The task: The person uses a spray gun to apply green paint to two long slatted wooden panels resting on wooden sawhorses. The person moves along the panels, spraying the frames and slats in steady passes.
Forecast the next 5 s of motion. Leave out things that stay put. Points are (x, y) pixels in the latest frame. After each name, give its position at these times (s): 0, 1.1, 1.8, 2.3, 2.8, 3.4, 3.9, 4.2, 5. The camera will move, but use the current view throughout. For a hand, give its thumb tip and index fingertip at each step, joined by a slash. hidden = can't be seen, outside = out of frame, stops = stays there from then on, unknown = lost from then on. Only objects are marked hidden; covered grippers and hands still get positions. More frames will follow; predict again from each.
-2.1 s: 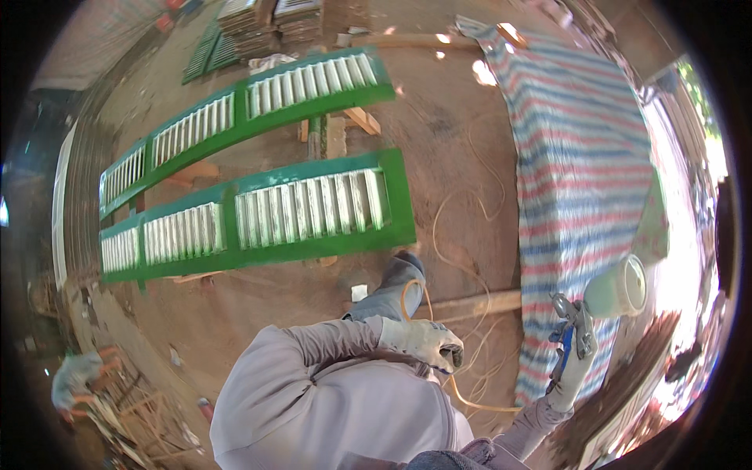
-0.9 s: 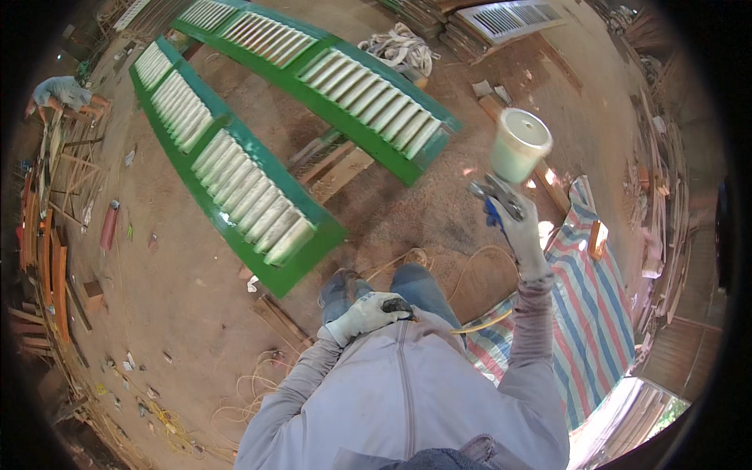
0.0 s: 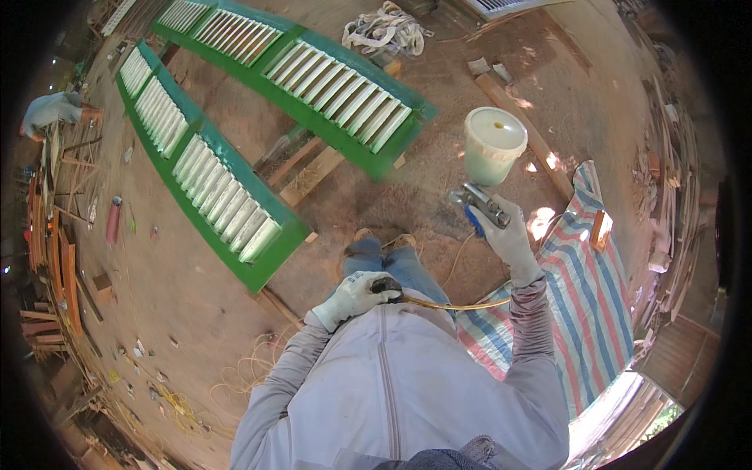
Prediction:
left hand: (395, 294)/(393, 285) (397, 295)/(395, 290) (428, 287)/(424, 283) (458, 273)/(455, 268) (474, 267)/(468, 263) (476, 267)/(473, 261) (491, 218)/(489, 214) (500, 157)/(494, 153) (503, 96)/(495, 97)
right hand: (472, 208)/(478, 194) (508, 197)/(514, 176) (529, 214)/(534, 194) (551, 182)/(557, 166) (522, 217)/(520, 201) (530, 234)/(530, 217) (560, 158)/(557, 141) (529, 78)/(519, 60) (504, 13)/(489, 7)

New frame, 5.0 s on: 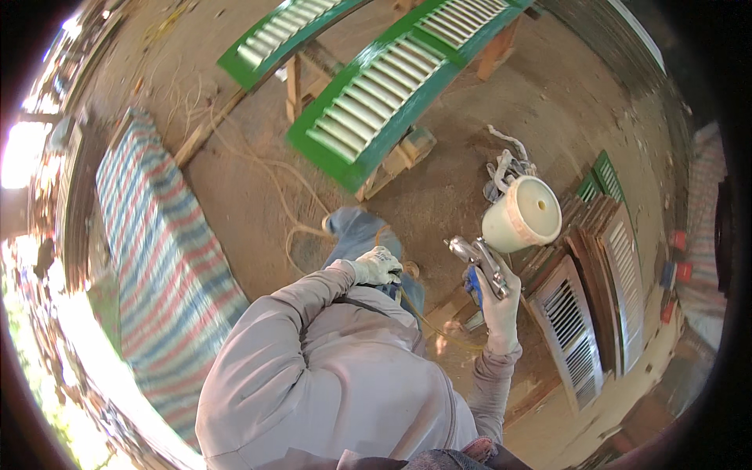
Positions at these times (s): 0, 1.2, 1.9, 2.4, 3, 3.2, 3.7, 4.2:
left hand: (396, 283)/(397, 275) (313, 192)/(345, 187) (315, 202)/(344, 202) (460, 269)/(452, 265) (400, 349)/(394, 356) (401, 348)/(394, 354) (394, 347)/(386, 354) (402, 332)/(395, 337)
right hand: (476, 268)/(481, 245) (501, 272)/(507, 252) (503, 224)/(508, 206) (541, 168)/(537, 154) (473, 229)/(470, 209) (500, 225)/(500, 207) (480, 263)/(480, 243) (522, 205)/(524, 188)

